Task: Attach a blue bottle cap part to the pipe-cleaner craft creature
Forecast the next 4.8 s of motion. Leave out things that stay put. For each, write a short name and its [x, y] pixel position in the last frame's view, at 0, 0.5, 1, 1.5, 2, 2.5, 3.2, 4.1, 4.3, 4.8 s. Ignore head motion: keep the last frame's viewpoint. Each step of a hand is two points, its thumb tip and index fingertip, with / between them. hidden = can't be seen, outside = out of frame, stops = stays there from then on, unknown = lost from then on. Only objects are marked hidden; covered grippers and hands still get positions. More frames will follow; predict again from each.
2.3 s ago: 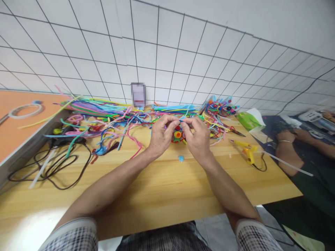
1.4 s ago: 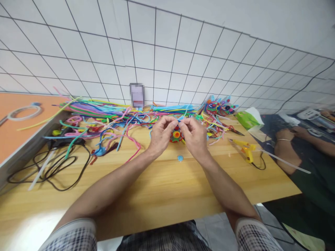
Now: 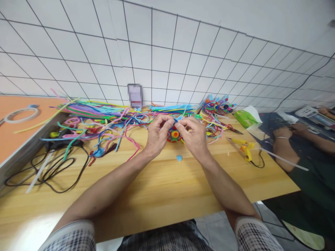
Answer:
dark blue round cap piece: [175, 121] [179, 120] [180, 120] [176, 121] [177, 122] [179, 121] [179, 121] [180, 125] [179, 125] [181, 129]
left hand: [174, 120]/[173, 123] [178, 121]/[177, 125] [179, 122]/[177, 123] [175, 120]/[174, 123] [175, 122]/[175, 124] [178, 123]/[178, 125] [177, 122]/[176, 125] [181, 122]/[177, 126] [179, 122]/[177, 125] [183, 127]/[180, 129]
right hand: [177, 123]/[176, 127] [181, 124]/[180, 128] [179, 124]/[180, 128] [178, 124]/[177, 127] [178, 125]/[176, 127] [181, 124]/[180, 127] [180, 123]/[179, 125] [181, 125]/[180, 120] [182, 128]/[181, 120] [183, 130]/[180, 127]

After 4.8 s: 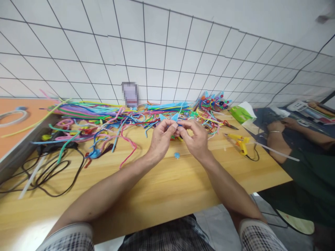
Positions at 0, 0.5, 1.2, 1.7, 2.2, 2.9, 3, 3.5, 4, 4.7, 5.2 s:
dark blue round cap piece: [177, 126] [185, 135] [185, 155] [170, 151] [170, 152] [174, 155] [175, 156] [175, 157] [174, 158] [169, 155] [169, 153]
left hand: [180, 123]/[177, 126] [187, 132]/[184, 135] [186, 156]/[183, 156] [169, 151]/[168, 151] [169, 151]/[169, 153] [174, 156]/[173, 158] [174, 156]/[173, 158] [175, 156]/[173, 158] [173, 156]/[173, 158] [170, 154]/[168, 154] [171, 152]/[169, 153]
right hand: [179, 127]/[176, 124] [186, 133]/[185, 131] [186, 156]/[185, 156] unknown

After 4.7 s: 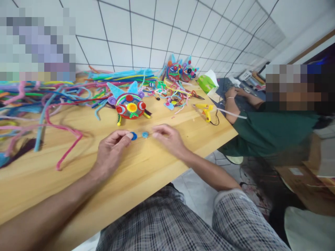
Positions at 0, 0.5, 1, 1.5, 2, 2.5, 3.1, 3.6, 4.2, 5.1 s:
yellow hot glue gun: [206, 110] [207, 109] [185, 105] [162, 121] [162, 121] [162, 122] stops
right hand: [156, 132]/[155, 130] [204, 114]/[212, 112] [182, 112]/[183, 112] [158, 127]/[160, 127] [163, 127]/[163, 129] [162, 128]/[162, 129] [164, 129]/[165, 130] stops

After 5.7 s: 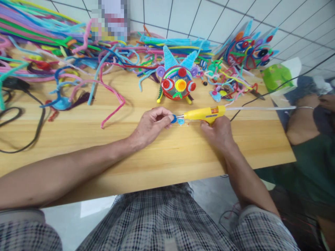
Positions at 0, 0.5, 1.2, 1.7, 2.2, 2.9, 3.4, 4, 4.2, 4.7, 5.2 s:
yellow hot glue gun: [208, 114] [219, 112] [270, 112] [274, 115] stops
left hand: [176, 118]/[173, 120] [175, 118]/[172, 119] [175, 118]/[171, 120] [175, 119]/[172, 119] [173, 113]/[169, 114] [173, 117]/[172, 119] [173, 119]/[174, 121] [174, 121]/[174, 122] [174, 121]/[173, 123] [176, 121]/[174, 123] [177, 123]/[175, 126]
right hand: [203, 123]/[203, 126] [210, 119]/[211, 123] [260, 117]/[268, 116] [247, 125]/[254, 120] [171, 119]/[177, 116] [174, 118]/[178, 118] [176, 120]/[179, 120] [176, 120]/[179, 120] [176, 120]/[180, 120] [177, 120]/[182, 119] [176, 122]/[184, 117]

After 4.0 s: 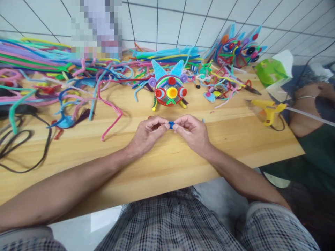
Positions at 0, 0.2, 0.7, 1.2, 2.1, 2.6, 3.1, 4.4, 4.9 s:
dark blue round cap piece: [171, 125] [172, 125] [173, 125] [173, 127] [173, 127] [181, 138] [186, 148] [179, 134] [179, 134]
left hand: [170, 126]/[170, 128] [169, 127]/[169, 128] [171, 127]/[169, 129] [172, 128]/[171, 132] [172, 130]/[172, 132] [171, 141]/[179, 138] [174, 151]/[184, 148] [171, 138]/[176, 137] [170, 138]/[178, 136]
right hand: [171, 126]/[174, 125] [171, 126]/[175, 125] [172, 126]/[177, 124] [171, 127]/[179, 121] [174, 128]/[177, 123] [182, 138]/[179, 137] [191, 151]/[187, 153] [181, 134]/[177, 134] [181, 134]/[175, 133]

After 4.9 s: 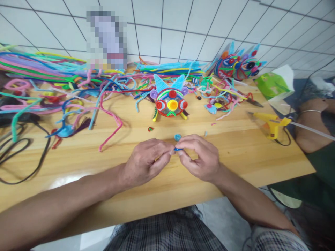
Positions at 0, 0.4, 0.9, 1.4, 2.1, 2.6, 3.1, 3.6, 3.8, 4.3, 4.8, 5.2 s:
right hand: [180, 149]/[174, 149] [180, 149]/[174, 148] [180, 148]/[175, 148] [179, 149]/[176, 150] [178, 148]/[175, 148] [179, 146]/[178, 148] [182, 145]/[180, 144] [185, 141]/[182, 143] [184, 142]/[182, 142] [183, 141]/[181, 146] [183, 141]/[177, 145] [182, 143]/[182, 146]

